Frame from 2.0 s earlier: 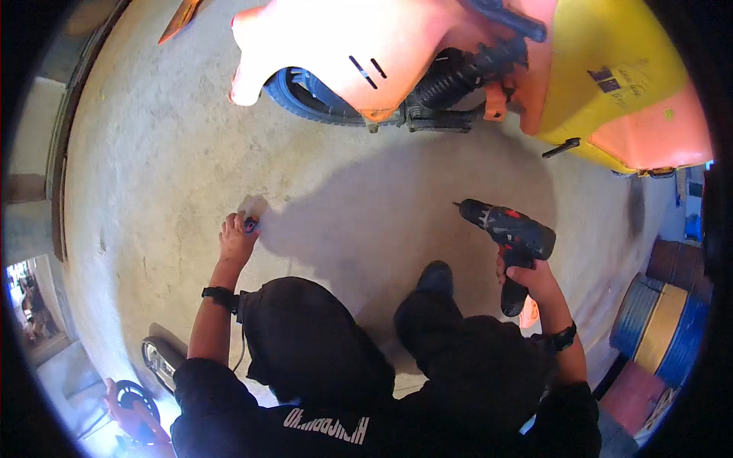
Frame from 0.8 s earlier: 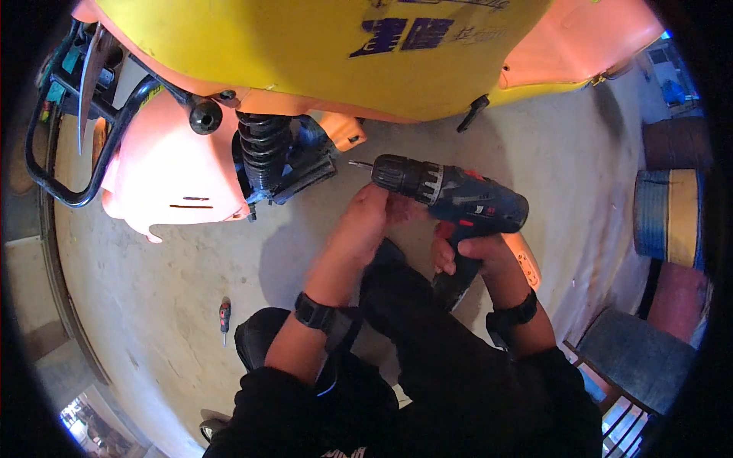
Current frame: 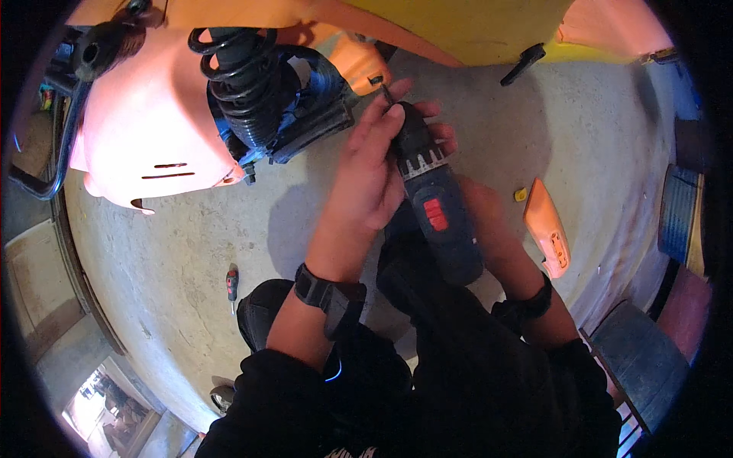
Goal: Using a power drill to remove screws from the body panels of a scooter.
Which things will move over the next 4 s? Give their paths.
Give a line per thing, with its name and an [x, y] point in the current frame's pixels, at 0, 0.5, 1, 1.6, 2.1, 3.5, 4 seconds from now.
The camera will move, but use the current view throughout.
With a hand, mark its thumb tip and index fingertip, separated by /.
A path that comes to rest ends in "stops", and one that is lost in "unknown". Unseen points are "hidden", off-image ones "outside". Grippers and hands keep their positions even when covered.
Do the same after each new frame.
left hand: [393, 105]/[408, 83] [387, 104]/[400, 83] [405, 101]/[410, 92] [395, 98]/[408, 96] [383, 96]/[402, 96] [367, 98]/[408, 100] [339, 105]/[404, 98]
right hand: [434, 219]/[434, 184] [425, 218]/[426, 183] [405, 225]/[405, 206] [402, 218]/[409, 192] [427, 225]/[431, 171] [408, 223]/[415, 204] [409, 229]/[416, 199]

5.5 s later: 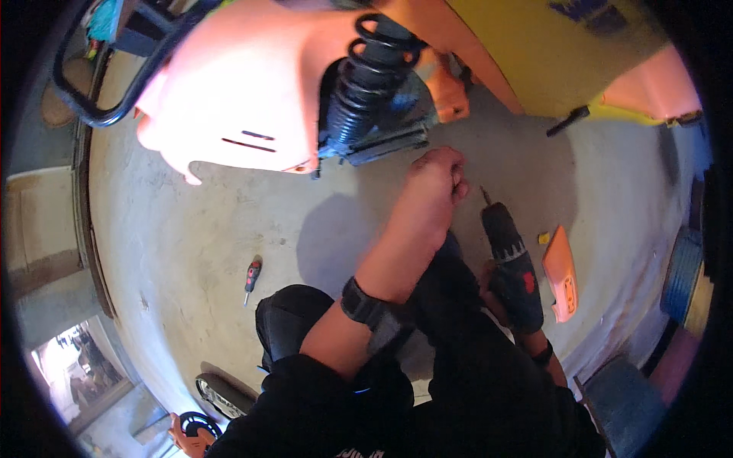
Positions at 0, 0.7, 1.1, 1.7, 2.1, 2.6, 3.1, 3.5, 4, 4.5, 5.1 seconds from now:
blue and black cordless drill: [514, 273] [527, 261] [449, 230] [372, 241] [362, 242] [366, 243] [370, 238] [349, 247] [354, 245] [352, 248] [364, 244]
left hand: [450, 151]/[461, 157] [319, 160]/[323, 162] [317, 160]/[330, 161] [320, 169]/[347, 163] [315, 169]/[341, 169] [326, 168]/[344, 172] [327, 165]/[338, 174] [315, 169]/[339, 173] [317, 176]/[339, 184] [317, 176]/[340, 184] [291, 164]/[317, 154]
right hand: [482, 293]/[483, 274] [513, 284]/[504, 263] [451, 264]/[441, 242] [387, 261]/[384, 233] [373, 263]/[373, 226] [375, 257]/[374, 227] [374, 252]/[368, 231] [345, 275]/[347, 249] [355, 270]/[357, 241] [351, 271]/[354, 240] [363, 266]/[365, 238]

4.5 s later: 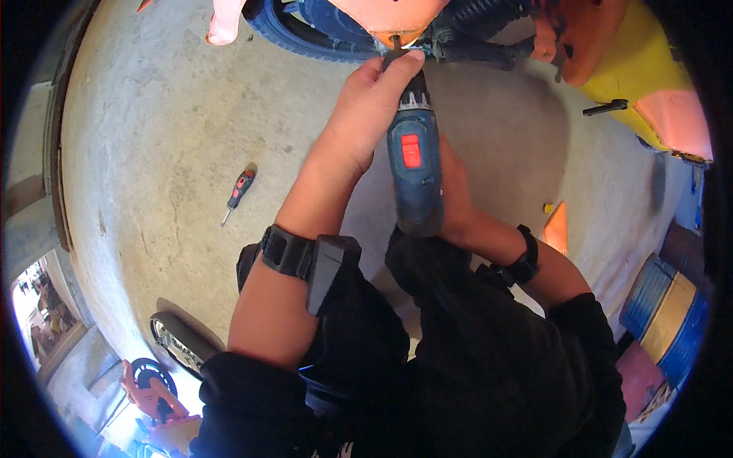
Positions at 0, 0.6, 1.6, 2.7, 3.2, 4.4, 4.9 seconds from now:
blue and black cordless drill: [415, 147] [414, 153] [418, 161] [486, 189] [482, 196] [618, 316] hidden
small dark screw: [396, 39] [393, 39] [395, 41] [391, 48] [389, 52] hidden hidden
left hand: [413, 50]/[420, 73] [366, 37]/[390, 41] [380, 38]/[403, 40] [373, 46]/[381, 43] [377, 53]/[390, 48] [239, 451]/[232, 444] [126, 404]/[127, 397]
right hand: [396, 179]/[411, 142] [407, 177]/[417, 145] [415, 185]/[425, 148] [476, 213]/[480, 203] [470, 220]/[473, 209] [616, 351]/[626, 333] unknown

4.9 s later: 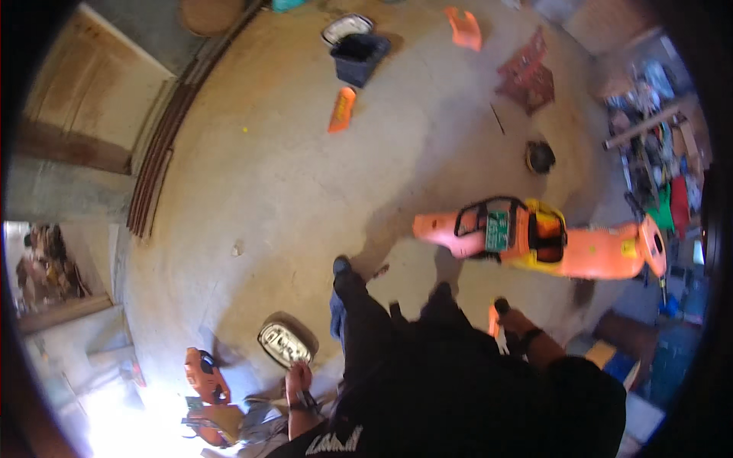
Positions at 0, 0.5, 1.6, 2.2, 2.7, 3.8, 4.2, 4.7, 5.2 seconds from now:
blue and black cordless drill: [502, 308] [443, 334] [411, 199] [420, 94] [450, 112] [451, 187] stops
left hand: [296, 366]/[298, 362] [259, 185]/[262, 178] [539, 117]/[540, 126] [523, 92]/[518, 91] [535, 141]/[528, 140] [452, 215]/[445, 218] stops
right hand: [492, 320]/[492, 322] [435, 341]/[431, 343] [416, 177]/[407, 183] [423, 83]/[417, 86] [452, 97]/[453, 110] [448, 177]/[448, 194] [438, 179]/[440, 197] stops

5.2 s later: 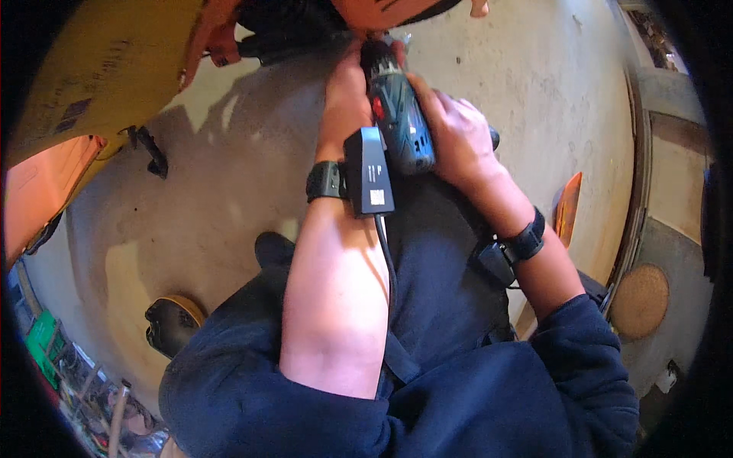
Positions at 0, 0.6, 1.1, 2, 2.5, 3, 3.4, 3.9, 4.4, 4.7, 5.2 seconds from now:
right hand: [424, 132]/[417, 74] [418, 124]/[411, 70] [413, 126]/[409, 72] [417, 130]/[413, 70] [423, 124]/[410, 71] [419, 125]/[411, 72] [420, 127]/[410, 74] [421, 126]/[412, 73] [418, 126]/[410, 72] [413, 129]/[411, 69] [408, 125]/[416, 74]

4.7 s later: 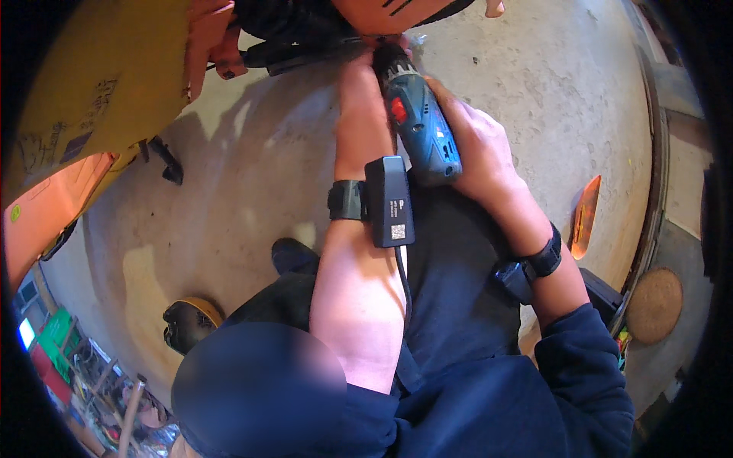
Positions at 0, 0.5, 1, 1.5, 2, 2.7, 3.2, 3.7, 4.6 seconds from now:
blue and black cordless drill: [418, 117] [430, 119] [426, 118] [427, 118] [428, 117] [424, 118] [421, 117] [463, 139] [445, 148]
left hand: [374, 42]/[395, 37] [373, 40]/[397, 35] [373, 39]/[396, 33] [376, 38]/[398, 33] [378, 37]/[400, 32] [378, 39]/[399, 33] [376, 40]/[393, 34] [386, 46]/[389, 34] [366, 54]/[372, 31]
right hand: [432, 141]/[430, 79] [428, 136]/[435, 83] [423, 133]/[430, 83] [425, 131]/[430, 81] [426, 135]/[432, 80] [421, 141]/[428, 82] [425, 138]/[429, 83] [464, 161]/[471, 108] [457, 152]/[458, 116]

